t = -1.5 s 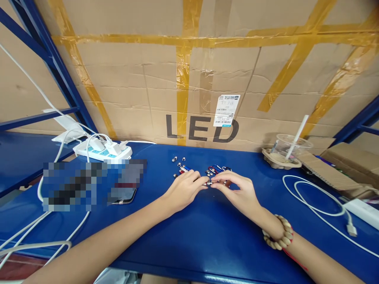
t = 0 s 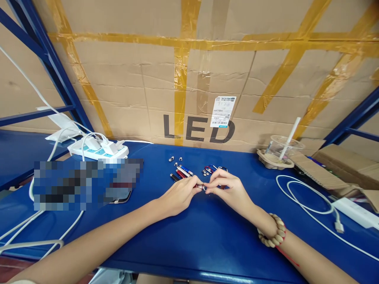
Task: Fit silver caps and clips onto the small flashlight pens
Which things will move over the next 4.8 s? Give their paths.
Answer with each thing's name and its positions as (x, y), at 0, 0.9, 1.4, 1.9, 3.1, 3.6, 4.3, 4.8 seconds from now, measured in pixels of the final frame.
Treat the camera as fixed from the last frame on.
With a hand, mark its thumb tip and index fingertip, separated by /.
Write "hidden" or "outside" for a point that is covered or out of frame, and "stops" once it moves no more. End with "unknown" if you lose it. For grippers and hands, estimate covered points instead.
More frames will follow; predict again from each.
left hand: (199, 187)/(202, 190) (201, 191)/(201, 192) (201, 190)/(205, 188) (200, 184)/(204, 182) (197, 186)/(197, 191) (196, 182)/(202, 184) unknown
right hand: (206, 187)/(206, 190) (203, 189)/(210, 195) (201, 189)/(209, 196) (205, 183)/(207, 180) (201, 191)/(210, 192) (203, 178)/(213, 178) unknown

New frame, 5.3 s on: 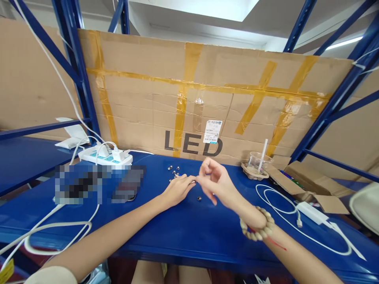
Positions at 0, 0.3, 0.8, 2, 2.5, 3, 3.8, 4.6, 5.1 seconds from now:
red flashlight pen: (193, 182) (191, 180) (190, 179) (184, 180) (182, 181) (181, 180) (184, 183) (185, 186) hidden
left hand: (195, 183)/(197, 182) (193, 182)/(195, 180) (192, 182)/(194, 180) (187, 180)/(188, 178) (185, 181)/(186, 178) (185, 183)/(184, 179) (186, 186)/(185, 182) (185, 188)/(185, 183) (189, 193)/(186, 190)
right hand: (195, 183)/(207, 174) (198, 184)/(203, 186) (192, 203)/(192, 195) (191, 202)/(192, 197) (193, 200)/(193, 196) (205, 195)/(206, 191) (201, 196)/(202, 193) (201, 197)/(201, 190) (201, 197)/(200, 189)

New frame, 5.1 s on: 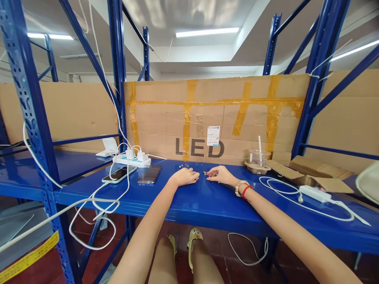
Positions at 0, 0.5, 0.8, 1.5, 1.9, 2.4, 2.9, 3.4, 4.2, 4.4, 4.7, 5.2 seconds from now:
right hand: (206, 179)/(206, 176) (207, 178)/(206, 176) (206, 179)/(205, 175) (207, 180)/(204, 175) (207, 180)/(204, 176) (202, 179)/(199, 174) (202, 175)/(199, 172) (203, 173)/(200, 168) (201, 180)/(199, 181) (200, 181)/(199, 183) (201, 178)/(202, 183) (205, 178)/(206, 183)

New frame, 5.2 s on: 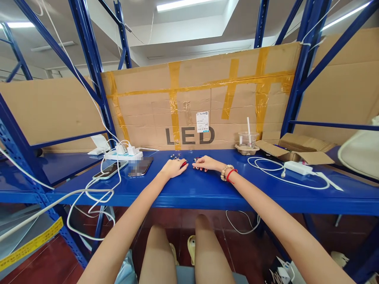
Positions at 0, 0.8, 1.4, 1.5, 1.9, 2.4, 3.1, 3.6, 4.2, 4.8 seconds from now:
red flashlight pen: (184, 164) (183, 164) (184, 166) (185, 167) (187, 161) (184, 157) stops
small silver cap: (194, 165) (194, 166) (194, 163) (194, 161) (189, 160) (187, 154) stops
left hand: (187, 165)/(184, 163) (187, 165)/(185, 163) (188, 165)/(185, 165) (189, 166)/(186, 166) (189, 161)/(187, 163) (186, 157)/(186, 160) (184, 155)/(187, 158) (186, 156)/(189, 159) (185, 155)/(188, 156) (185, 158)/(187, 160)
right hand: (192, 165)/(194, 170) (192, 168)/(194, 169) (192, 164)/(195, 166) (192, 162)/(194, 164) (187, 156)/(188, 161) (187, 150)/(187, 155) (187, 152)/(187, 154) (187, 155)/(191, 160) (186, 153)/(189, 156) (186, 156)/(189, 159)

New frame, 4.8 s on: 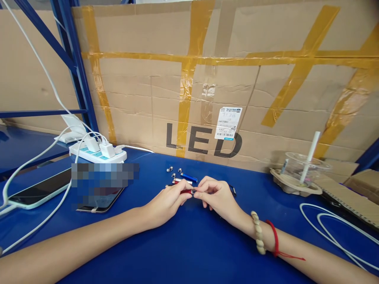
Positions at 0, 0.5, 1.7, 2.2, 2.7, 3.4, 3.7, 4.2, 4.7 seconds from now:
small silver cap: (193, 192) (192, 192) (190, 186) (191, 183) (191, 189) (191, 194) (192, 193) (191, 189) (191, 185)
left hand: (189, 192)/(192, 195) (190, 193)/(191, 196) (188, 186)/(194, 188) (188, 183)/(192, 187) (187, 190)/(189, 194) (188, 194)/(190, 197) (189, 194)/(192, 194) (188, 192)/(194, 190) (187, 187)/(193, 187)
right hand: (192, 193)/(196, 197) (190, 193)/(195, 198) (190, 187)/(194, 192) (193, 186)/(191, 184) (192, 189)/(192, 194) (190, 193)/(194, 199) (191, 192)/(195, 199) (191, 189)/(194, 197) (192, 187)/(194, 191)

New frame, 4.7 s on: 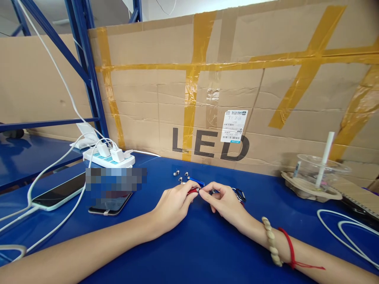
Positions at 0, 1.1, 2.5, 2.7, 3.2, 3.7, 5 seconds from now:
left hand: (195, 191)/(200, 190) (194, 190)/(196, 197) (195, 195)/(197, 200) (197, 198)/(196, 203) (199, 197)/(200, 200) (198, 192)/(198, 199) (194, 191)/(197, 192)
right hand: (199, 191)/(201, 195) (200, 192)/(195, 186) (200, 195)/(199, 199) (201, 197)/(200, 201) (199, 196)/(205, 200) (198, 195)/(202, 198) (199, 191)/(194, 190)

